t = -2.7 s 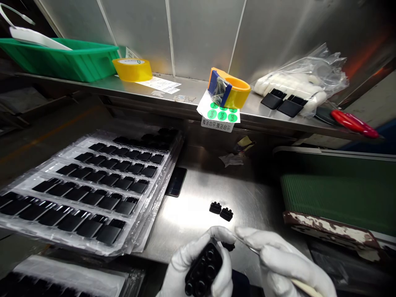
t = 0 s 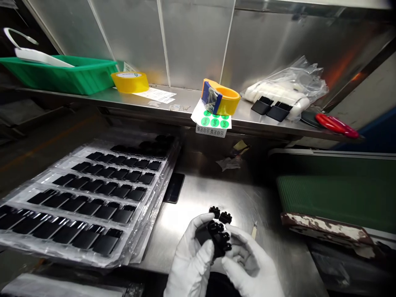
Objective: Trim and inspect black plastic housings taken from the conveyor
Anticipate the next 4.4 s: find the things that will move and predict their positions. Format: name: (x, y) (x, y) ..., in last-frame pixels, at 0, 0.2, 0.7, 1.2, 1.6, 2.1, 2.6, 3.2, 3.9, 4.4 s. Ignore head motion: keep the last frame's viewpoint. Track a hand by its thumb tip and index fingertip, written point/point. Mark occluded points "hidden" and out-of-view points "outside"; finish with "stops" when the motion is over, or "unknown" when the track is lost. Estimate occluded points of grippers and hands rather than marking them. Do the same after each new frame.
black plastic housing: (214, 238) (223, 245) (230, 257) (228, 256) (228, 262) (227, 258) (228, 262) (228, 257) (229, 261) (228, 262)
left hand: (214, 237)/(211, 217) (226, 254)/(215, 232) (231, 266)/(224, 246) (233, 267)/(224, 245) (232, 266)/(224, 247) (236, 272)/(224, 249) (237, 275)/(227, 248) (237, 270)/(225, 249) (237, 274)/(229, 248) (238, 280)/(228, 249)
right hand: (214, 258)/(224, 231) (216, 257)/(228, 227) (228, 265)/(227, 239) (228, 272)/(229, 241) (228, 273)/(229, 244) (229, 279)/(229, 246) (228, 280)/(230, 247) (224, 285)/(222, 251) (230, 279)/(228, 246) (230, 283)/(232, 249)

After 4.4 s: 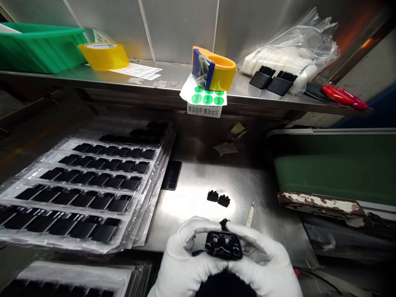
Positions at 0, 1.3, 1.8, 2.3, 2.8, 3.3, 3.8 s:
right hand: (225, 265)/(228, 231) (220, 276)/(216, 233) (222, 272)/(222, 228) (226, 258)/(222, 229) (223, 254)/(221, 229) (219, 261)/(216, 225) (222, 252)/(219, 226)

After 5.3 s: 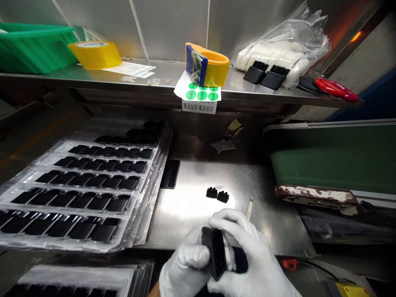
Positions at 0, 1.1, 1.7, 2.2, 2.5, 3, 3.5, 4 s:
black plastic housing: (214, 252) (222, 259) (211, 239) (214, 242) (208, 244) (200, 234) (200, 225) (201, 212)
cream-handled trimming knife: (249, 210) (249, 210) (249, 210) (249, 214) (247, 201) (226, 241) (225, 236) (235, 221)
left hand: (210, 254)/(229, 259) (209, 257)/(234, 272) (229, 260)/(224, 233) (230, 258)/(227, 237) (229, 249)/(220, 233) (214, 233)/(208, 225) (207, 227)/(209, 220) (208, 214)/(205, 205)
right hand: (214, 289)/(207, 226) (219, 286)/(211, 235) (225, 242)/(221, 243) (245, 203)/(246, 202) (245, 198)/(242, 196) (228, 238)/(217, 231) (219, 236)/(212, 232) (225, 216)/(236, 235)

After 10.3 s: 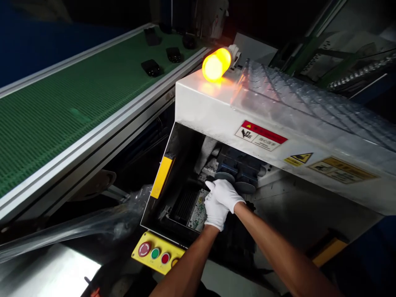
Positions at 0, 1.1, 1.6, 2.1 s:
left hand: (225, 192)/(222, 192) (159, 264)/(159, 276) (147, 294)/outside unknown
right hand: (206, 186)/(211, 189) (234, 193)/(238, 201) unknown

